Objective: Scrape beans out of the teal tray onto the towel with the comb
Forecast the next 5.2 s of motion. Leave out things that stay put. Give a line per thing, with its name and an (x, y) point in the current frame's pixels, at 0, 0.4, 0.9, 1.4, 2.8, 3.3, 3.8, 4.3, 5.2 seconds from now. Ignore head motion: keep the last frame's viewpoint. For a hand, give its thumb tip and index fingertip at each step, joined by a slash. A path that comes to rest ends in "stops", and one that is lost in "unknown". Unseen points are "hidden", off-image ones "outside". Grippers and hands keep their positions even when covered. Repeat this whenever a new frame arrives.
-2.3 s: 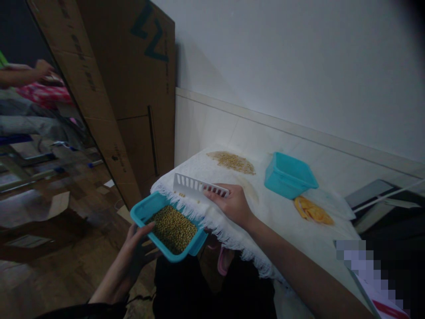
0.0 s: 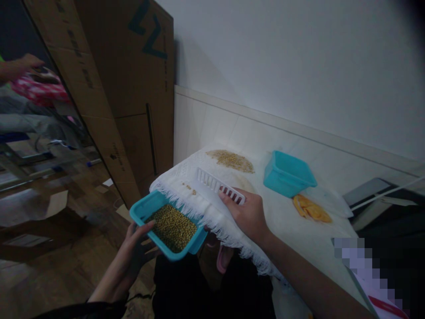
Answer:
white plastic comb: (218, 190) (215, 190) (197, 180) (223, 178) (210, 181) (204, 184) (193, 204) (267, 189) (260, 194)
teal tray with green beans: (169, 225) (169, 225) (168, 225) (173, 229) (176, 230) (171, 226) (171, 227) (178, 235) hidden
right hand: (220, 194)/(220, 204) (219, 192)/(218, 201) (199, 185)/(203, 195) (227, 177)/(228, 187) (213, 180)/(216, 190) (208, 186)/(205, 191) (201, 207)/(192, 205) (274, 187)/(272, 192) (264, 194)/(263, 201)

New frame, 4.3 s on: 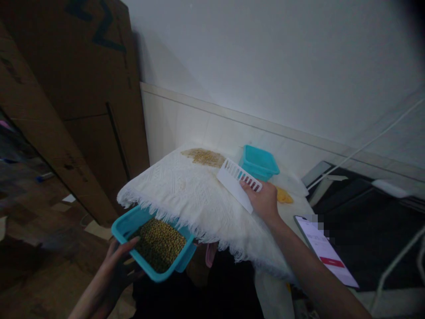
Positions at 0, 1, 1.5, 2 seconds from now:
white plastic comb: (238, 183) (230, 188) (235, 186) (225, 194)
teal tray with green beans: (155, 244) hidden hidden (166, 247)
right hand: (242, 181)/(242, 185) (233, 188)/(234, 195) (237, 187)/(237, 192) (227, 198)/(225, 199)

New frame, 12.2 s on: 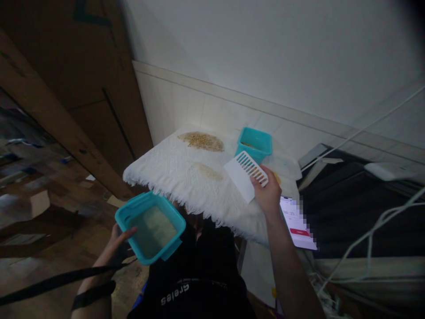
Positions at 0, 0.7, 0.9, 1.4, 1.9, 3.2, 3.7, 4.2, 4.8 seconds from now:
white plastic comb: (246, 174) (232, 181) (238, 179) (229, 190) (237, 176) (202, 177) (227, 184) (226, 208) (224, 214)
right hand: (252, 174)/(258, 167) (241, 190)/(237, 188) (244, 187)/(242, 185) (237, 198)/(233, 197) (243, 177)/(244, 181) (210, 183)/(206, 181) (234, 189)/(230, 188) (238, 215)/(228, 211) (236, 218)/(226, 215)

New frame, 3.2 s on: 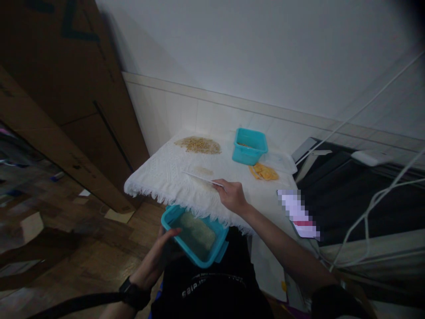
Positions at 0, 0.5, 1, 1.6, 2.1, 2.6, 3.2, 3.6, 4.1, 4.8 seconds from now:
white plastic comb: (205, 181) (230, 185) (233, 209) (231, 214) (224, 206) (224, 194) (207, 215) (205, 182) (194, 194) (191, 179)
teal tray with white rice: (195, 236) (196, 234) (198, 233) (198, 234) (194, 232) (192, 230) (189, 228) (188, 228) (187, 227) (182, 225)
left hand: (181, 225)/(176, 218) (181, 226)/(179, 219) (183, 227)/(183, 221) (182, 227)/(184, 222) (178, 227)/(178, 222) (177, 224)/(175, 221) (176, 223)/(172, 220) (174, 223)/(170, 219) (172, 221)/(170, 219) (168, 219)/(167, 217)
right hand: (213, 186)/(209, 184) (238, 189)/(233, 189) (245, 214)/(235, 211) (244, 217)/(234, 216) (236, 213)/(227, 212) (235, 201)/(227, 200) (227, 222)/(215, 220) (214, 187)/(209, 185) (208, 199)/(200, 197) (201, 186)/(196, 183)

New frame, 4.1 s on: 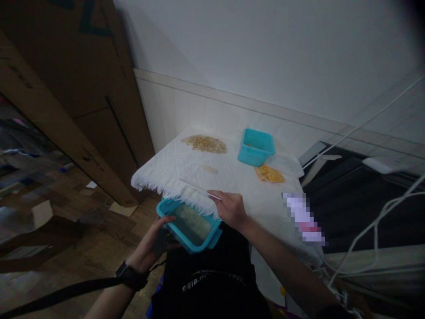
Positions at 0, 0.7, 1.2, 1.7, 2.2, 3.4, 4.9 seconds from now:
white plastic comb: (199, 191) (197, 176) (189, 204) (220, 158) (207, 165) (209, 180) (238, 209)
right hand: (212, 197)/(205, 194) (207, 183)/(201, 181) (207, 207)/(198, 205) (228, 159)/(226, 159) (214, 169)/(209, 166) (218, 186)/(212, 183) (249, 216)/(239, 213)

